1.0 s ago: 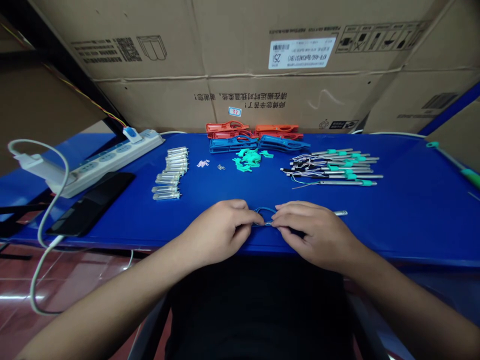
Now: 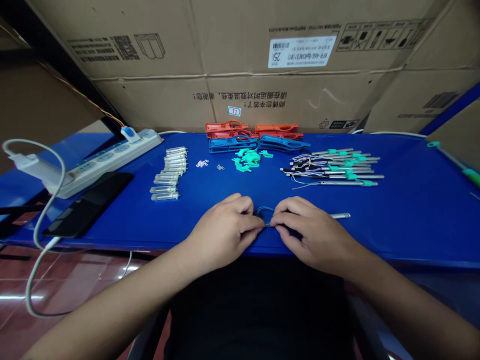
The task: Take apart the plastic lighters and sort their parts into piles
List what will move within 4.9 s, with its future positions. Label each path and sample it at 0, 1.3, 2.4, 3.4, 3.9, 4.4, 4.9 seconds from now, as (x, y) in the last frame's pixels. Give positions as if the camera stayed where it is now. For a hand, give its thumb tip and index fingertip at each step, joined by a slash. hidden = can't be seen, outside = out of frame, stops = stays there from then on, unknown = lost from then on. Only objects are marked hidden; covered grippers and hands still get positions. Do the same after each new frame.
blue lighter half-shell with metal nozzle: (266, 218) (268, 223) (263, 225) (261, 204) stops
clear lighter gas tank: (165, 196) (165, 196) (165, 196) (164, 197) (169, 197) (206, 197) (206, 197)
left hand: (262, 226)/(266, 229) (261, 232)/(269, 234) (257, 235)/(265, 236) (178, 205)/(176, 198) (180, 198)/(180, 195) (223, 179)/(223, 178) (247, 168)/(238, 171)
right hand: (281, 225)/(271, 229) (283, 231)/(275, 233) (275, 229)/(270, 236) (281, 212)/(274, 210) (279, 159)/(275, 157) (276, 171)/(269, 169) (256, 166)/(255, 163)

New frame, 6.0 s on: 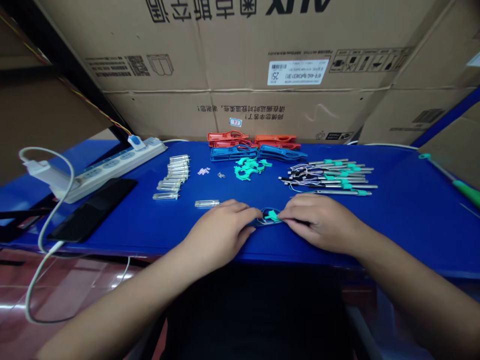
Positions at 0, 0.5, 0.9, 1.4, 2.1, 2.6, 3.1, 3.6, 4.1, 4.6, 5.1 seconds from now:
blue lighter half-shell with metal nozzle: (265, 219) (263, 224) stops
green plastic trigger: (272, 215) (270, 225) (270, 223) (270, 226) (269, 223) (265, 222) (266, 223) (266, 222) (268, 217) (265, 225) (267, 224)
left hand: (252, 227)/(264, 218) (250, 233)/(265, 229) (247, 234)/(266, 231) (245, 236)/(268, 237) (245, 236)/(270, 230) (245, 235)/(271, 233) (244, 234)/(271, 232) (244, 235)/(269, 234) (248, 235)/(258, 224) (249, 235)/(263, 226) (244, 236)/(270, 235)
right hand: (287, 219)/(277, 222) (286, 231)/(275, 234) (284, 230)/(274, 232) (288, 236)/(277, 233) (284, 233)/(275, 234) (282, 230)/(271, 233) (277, 227)/(267, 220) (275, 233)/(274, 240) (281, 223)/(265, 223) (278, 231)/(266, 233) (277, 229)/(273, 233)

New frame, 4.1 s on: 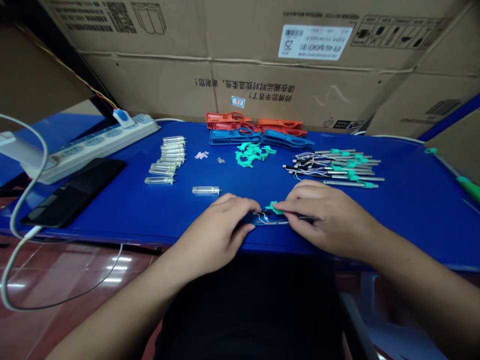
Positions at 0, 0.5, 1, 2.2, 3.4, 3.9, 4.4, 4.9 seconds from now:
blue lighter half-shell with metal nozzle: (264, 219) (264, 219) (264, 215) (263, 214) (264, 213) (265, 212) (271, 211) (262, 216)
green plastic trigger: (274, 207) (269, 215) (271, 214) (269, 215) (270, 214) (270, 211) (271, 213) (266, 213)
left hand: (250, 225)/(261, 214) (252, 225)/(267, 216) (246, 226)/(273, 226) (247, 223)/(273, 224) (247, 226)/(276, 223) (265, 229)/(274, 220) (271, 227)/(275, 224) (257, 224)/(267, 201)
right hand: (287, 214)/(270, 213) (283, 222)/(269, 223) (282, 220)/(277, 223) (284, 224)/(273, 230) (285, 217)/(279, 221) (286, 216)/(280, 217) (284, 218)/(281, 223) (281, 219)/(282, 224)

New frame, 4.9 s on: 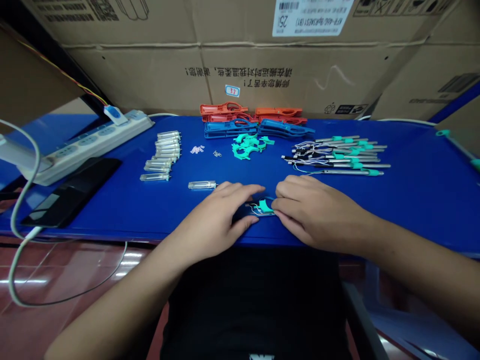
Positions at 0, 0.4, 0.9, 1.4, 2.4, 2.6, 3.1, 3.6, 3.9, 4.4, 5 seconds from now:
left hand: (255, 218)/(264, 193) (255, 217)/(271, 199) (254, 218)/(275, 208) (248, 220)/(260, 188) (251, 217)/(265, 200) (251, 217)/(266, 194) (202, 184)/(203, 178) (201, 171)/(202, 169) (188, 136)/(187, 136) (204, 149)/(199, 150) (253, 156)/(253, 143)
right hand: (280, 211)/(281, 217) (279, 215)/(278, 216) (278, 214)/(280, 220) (279, 212)/(274, 218) (271, 207)/(271, 210) (281, 189)/(278, 192) (271, 177)/(267, 179) (261, 168)/(255, 166) (270, 145)/(265, 144) (272, 155)/(268, 154) (253, 160)/(252, 162)

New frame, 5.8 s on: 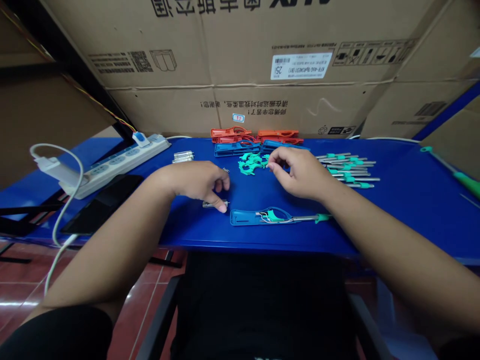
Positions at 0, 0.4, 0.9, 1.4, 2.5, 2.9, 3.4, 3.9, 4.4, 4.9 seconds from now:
clear lighter gas tank: (215, 204) (239, 178) (247, 176) (247, 177) (249, 178) (249, 177) (245, 205) (246, 218) stops
small pale pink valve lever: (266, 166) (263, 169) (260, 174) (260, 176) (261, 178) (262, 176) (256, 204) (259, 217) (258, 218) (254, 217)
left hand: (225, 210)/(228, 194) (248, 185)/(245, 180) (258, 181)/(258, 177) (259, 180)/(262, 176) (262, 181)/(265, 177) (262, 181)/(264, 176) (254, 207)/(260, 201) (256, 223)/(262, 215) (255, 221)/(258, 217) (248, 219)/(255, 214)
right hand: (271, 168)/(270, 169) (269, 169)/(268, 171) (268, 174)/(263, 175) (267, 175)/(264, 177) (267, 174)/(263, 180) (269, 176)/(265, 179) (277, 183)/(269, 181) (286, 221)/(275, 215) (284, 222)/(276, 221) (265, 224)/(257, 223)

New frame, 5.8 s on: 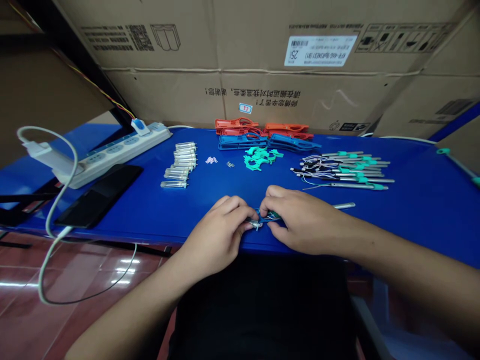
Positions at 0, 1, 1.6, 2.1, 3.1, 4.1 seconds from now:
clear lighter gas tank: (250, 224) (250, 224) (251, 222) (254, 218) stops
small pale pink valve lever: (258, 226) (258, 225) (258, 224) (262, 219) stops
left hand: (248, 221)/(259, 223) (247, 221)/(258, 222) (249, 221)/(259, 222) (255, 221)/(261, 214) stops
right hand: (273, 223)/(263, 221) (281, 219)/(268, 224) (276, 223)/(272, 226) (274, 218)/(271, 222) stops

